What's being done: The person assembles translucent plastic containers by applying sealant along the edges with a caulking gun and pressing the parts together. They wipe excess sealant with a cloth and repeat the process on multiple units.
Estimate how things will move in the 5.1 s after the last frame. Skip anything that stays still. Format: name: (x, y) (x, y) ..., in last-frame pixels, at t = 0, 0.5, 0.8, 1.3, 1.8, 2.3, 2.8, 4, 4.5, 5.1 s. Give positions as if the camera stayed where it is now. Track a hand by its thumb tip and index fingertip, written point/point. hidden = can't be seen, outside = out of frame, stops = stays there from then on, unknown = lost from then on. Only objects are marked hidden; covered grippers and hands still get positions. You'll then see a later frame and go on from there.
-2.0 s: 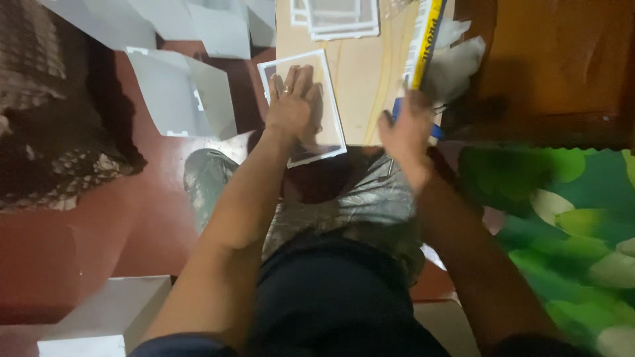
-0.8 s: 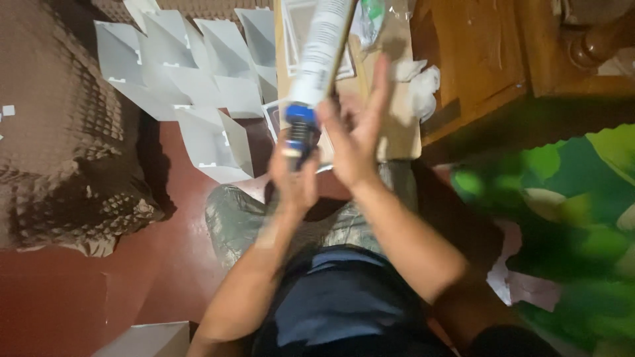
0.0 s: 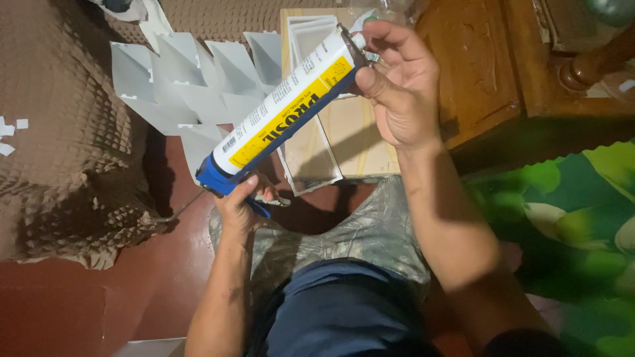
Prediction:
blue caulking gun with sealant tube: (270, 121) (276, 121) (286, 118) (367, 125) (383, 147) (369, 134) stops
clear plastic panel with white frame: (308, 153) (308, 153) (308, 153) (308, 153) (300, 161) (291, 148) stops
left hand: (255, 177)/(254, 161) (257, 178)/(256, 160) (267, 180)/(265, 167) (364, 221)/(345, 172) (323, 186)/(306, 156) (303, 170)/(295, 147) stops
right hand: (362, 73)/(372, 33) (362, 73)/(365, 34) (374, 69)/(382, 42) (395, 76)/(441, 58) (384, 120)/(419, 92) (334, 161)/(326, 149) (332, 155)/(324, 147) (333, 156)/(326, 149) (329, 165)/(323, 138) (336, 170)/(323, 154)

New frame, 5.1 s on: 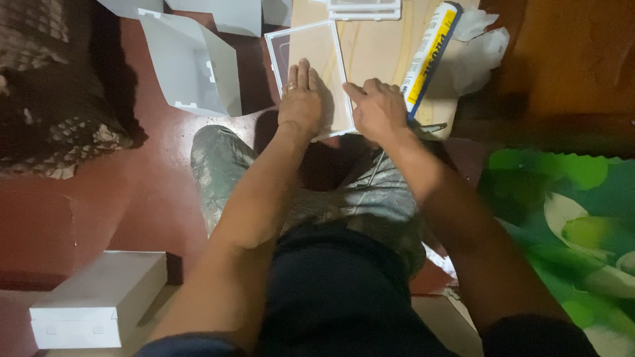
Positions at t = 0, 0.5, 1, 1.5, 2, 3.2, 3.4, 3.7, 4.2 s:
right hand: (359, 108)/(345, 85) (365, 118)/(351, 110) (357, 112)/(347, 92) (356, 110)/(349, 91) (356, 108)/(349, 85) (357, 135)/(353, 113) (358, 138)/(354, 119) (356, 144)/(355, 118) (363, 119)/(351, 80)

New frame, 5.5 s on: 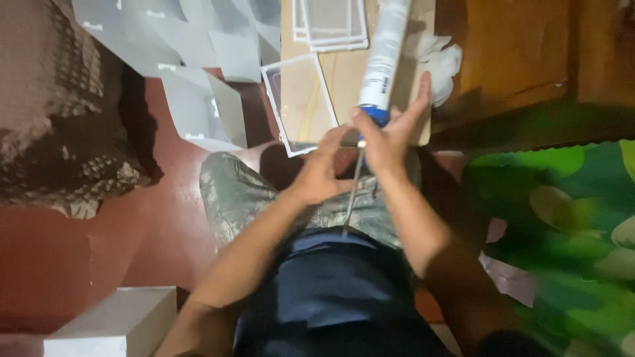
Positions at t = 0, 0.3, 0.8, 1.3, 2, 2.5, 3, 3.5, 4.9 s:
blue caulking gun with sealant tube: (382, 64) (302, 36) (241, 46) (271, 87) (262, 86) (259, 85) (262, 85) (265, 79) (265, 54)
left hand: (359, 181)/(348, 128) (308, 133)/(310, 126) (276, 156)/(265, 146) (285, 166)/(278, 167) (279, 157)/(271, 156) (277, 158)/(269, 153) (279, 158)/(270, 155) (281, 164)/(274, 157) (222, 162)/(234, 161)
right hand: (360, 112)/(429, 76) (416, 105)/(404, 49) (372, 83)/(357, 63) (347, 146)/(346, 124) (345, 148)/(344, 125) (343, 154)/(343, 127) (332, 149)/(341, 135) (419, 89)/(450, 61) (400, 5)/outside

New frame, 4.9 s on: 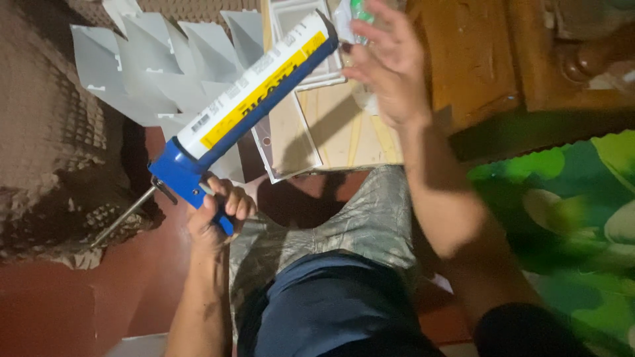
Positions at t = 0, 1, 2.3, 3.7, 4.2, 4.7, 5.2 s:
blue caulking gun with sealant tube: (241, 102) (285, 100) (369, 113) stops
left hand: (210, 199)/(222, 197) (291, 198)/(287, 187) (299, 184)/(288, 144) (305, 192)/(289, 145) stops
right hand: (355, 51)/(371, 8) (334, 70)/(379, 38) (323, 152)/(315, 141) (321, 153)/(311, 141) (320, 155)/(312, 144) (323, 159)/(314, 146) (323, 161)/(310, 136)

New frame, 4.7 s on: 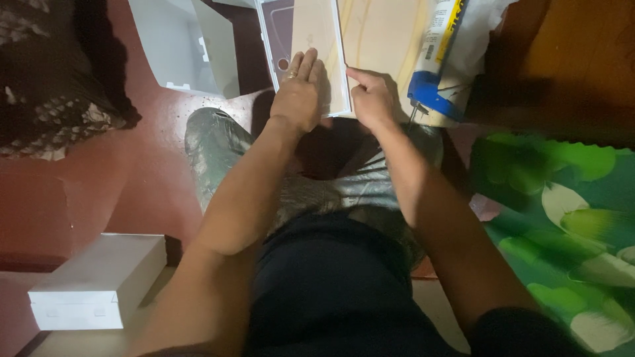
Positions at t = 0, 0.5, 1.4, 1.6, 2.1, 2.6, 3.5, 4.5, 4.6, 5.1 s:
left hand: (326, 127)/(316, 59) (326, 128)/(318, 58) (310, 97)/(315, 53) (310, 90)/(316, 52) (315, 103)/(316, 52) (312, 98)/(317, 53) (313, 100)/(316, 53) (310, 92)/(318, 53) (312, 93)/(318, 54) (319, 111)/(317, 51)
right hand: (355, 88)/(347, 66) (358, 91)/(348, 53) (366, 108)/(347, 82) (367, 115)/(347, 91) (359, 117)/(350, 97) (355, 116)/(349, 97) (349, 126)/(352, 97) (362, 113)/(348, 93) (361, 115)/(346, 92) (364, 116)/(356, 104)

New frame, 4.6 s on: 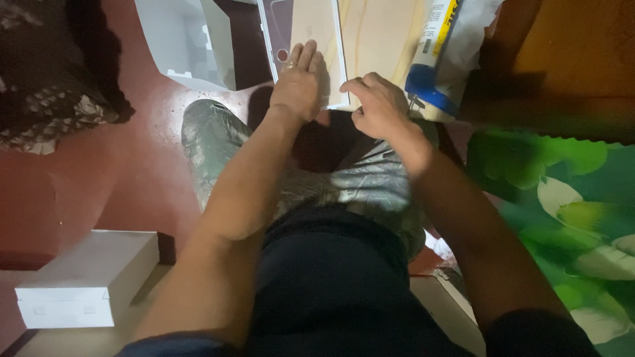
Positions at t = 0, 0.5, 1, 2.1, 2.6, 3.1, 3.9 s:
clear plastic panel with white frame: (303, 48) (302, 46) (302, 45) (302, 46) (301, 45) (305, 38) (326, 38)
left hand: (309, 89)/(315, 50) (315, 107)/(314, 47) (314, 104)/(314, 47) (309, 88)/(314, 50) (313, 102)/(313, 49) (323, 115)/(316, 47) (331, 88)/(338, 39)
right hand: (358, 111)/(343, 88) (361, 113)/(353, 100) (349, 112)/(345, 89) (347, 110)/(350, 84) (352, 101)/(352, 73) (358, 84)/(352, 75) (454, 51)/outside

